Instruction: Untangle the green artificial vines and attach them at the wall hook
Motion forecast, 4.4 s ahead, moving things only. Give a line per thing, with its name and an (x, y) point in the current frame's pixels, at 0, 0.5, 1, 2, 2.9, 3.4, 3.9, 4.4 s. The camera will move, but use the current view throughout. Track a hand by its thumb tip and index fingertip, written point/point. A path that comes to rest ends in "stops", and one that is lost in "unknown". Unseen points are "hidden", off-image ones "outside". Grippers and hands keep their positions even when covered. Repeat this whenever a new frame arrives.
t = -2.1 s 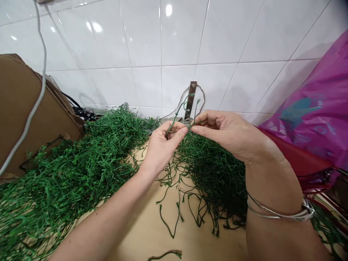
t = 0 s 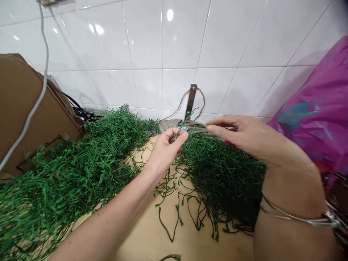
green artificial vine sprig: (179, 130) (180, 134) (174, 131) (179, 127) (172, 125) (169, 134) (161, 128) hidden
left hand: (190, 133)/(185, 138) (191, 133)/(187, 140) (191, 131)/(188, 136) (187, 135)/(185, 136) (185, 127)/(181, 128) (167, 124)/(166, 127) (175, 120)/(170, 124) (196, 153)/(198, 152)
right hand: (206, 129)/(204, 133) (189, 130)/(189, 134) (241, 127)/(241, 132) (183, 138)/(185, 140) (177, 132)/(181, 140) (176, 134)/(175, 140) unknown

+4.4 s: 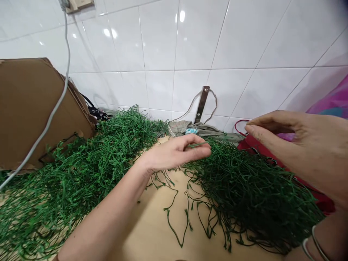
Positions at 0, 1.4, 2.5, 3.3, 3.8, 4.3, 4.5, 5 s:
green artificial vine sprig: hidden (192, 114) (183, 114) (204, 116) (207, 123) stops
left hand: (212, 157)/(213, 156) (193, 127)/(197, 134) (191, 127)/(190, 129) (195, 132)/(193, 134) (198, 136)/(195, 143) (199, 136)/(195, 141) (201, 137)/(195, 142) (204, 138)/(197, 144)

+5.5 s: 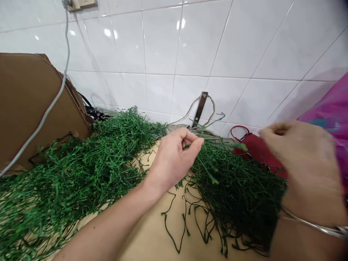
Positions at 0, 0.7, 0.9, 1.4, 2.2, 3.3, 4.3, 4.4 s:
green artificial vine sprig: (202, 132) (205, 119) (203, 120) (197, 126) (194, 135) (205, 140) (206, 132) (207, 130)
left hand: (204, 139)/(199, 147) (202, 132)/(197, 140) (200, 132)/(197, 139) (197, 138)/(192, 146) (214, 138)/(207, 142) (208, 147)/(216, 142) (207, 140)/(205, 145) (207, 142)/(204, 143)
right hand: (258, 134)/(257, 139) (207, 138)/(203, 144) (203, 136)/(202, 145) (201, 138)/(200, 141) (207, 140)/(209, 144) (288, 129)/(280, 132) (207, 133)/(209, 140) (205, 138)/(205, 140)

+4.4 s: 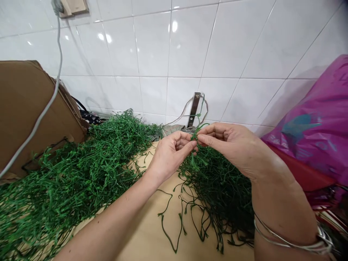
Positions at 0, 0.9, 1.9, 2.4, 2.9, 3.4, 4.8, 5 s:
green artificial vine sprig: (197, 130) (198, 118) (187, 125) (157, 130) (175, 118) (192, 120) (187, 117) (195, 127)
left hand: (198, 142)/(195, 143) (188, 138)/(186, 142) (185, 134)/(188, 137) (158, 126)/(160, 128) (176, 122)/(180, 123) (189, 134)/(189, 132) (190, 140)/(187, 142) (190, 139)/(189, 140)
right hand: (195, 138)/(196, 140) (192, 138)/(193, 142) (185, 138)/(185, 148) (160, 176)/(161, 190) (204, 128)/(202, 137) (180, 139)/(180, 141) (201, 130)/(199, 139) (191, 138)/(190, 143)

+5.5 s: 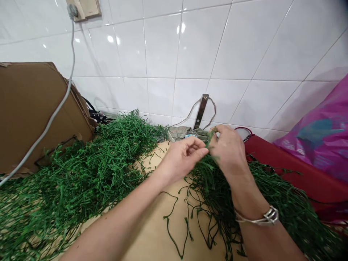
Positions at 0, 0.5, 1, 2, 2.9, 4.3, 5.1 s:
green artificial vine sprig: (209, 145) (199, 128) (195, 125) (190, 119) (190, 112) (191, 112) (180, 116)
left hand: (210, 151)/(204, 153) (200, 139)/(194, 141) (198, 135)/(192, 137) (193, 132)/(188, 136) (195, 135)/(188, 133) (192, 131)/(187, 132) (189, 128)/(182, 130)
right hand: (211, 135)/(206, 137) (254, 124)/(243, 123) (197, 140)/(196, 138) (194, 142)/(191, 149) (245, 136)/(238, 138) unknown

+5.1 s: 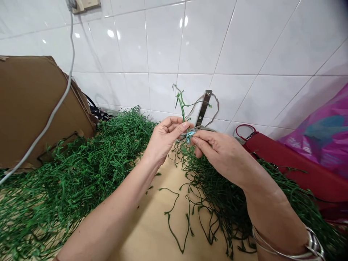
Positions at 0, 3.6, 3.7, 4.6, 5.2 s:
tangled bunch of green vines: hidden hidden hidden (214, 133) (214, 115)
left hand: (191, 123)/(185, 125) (159, 123)/(160, 119) (156, 127)/(154, 125) (197, 98)/(200, 97) (225, 110)/(225, 121)

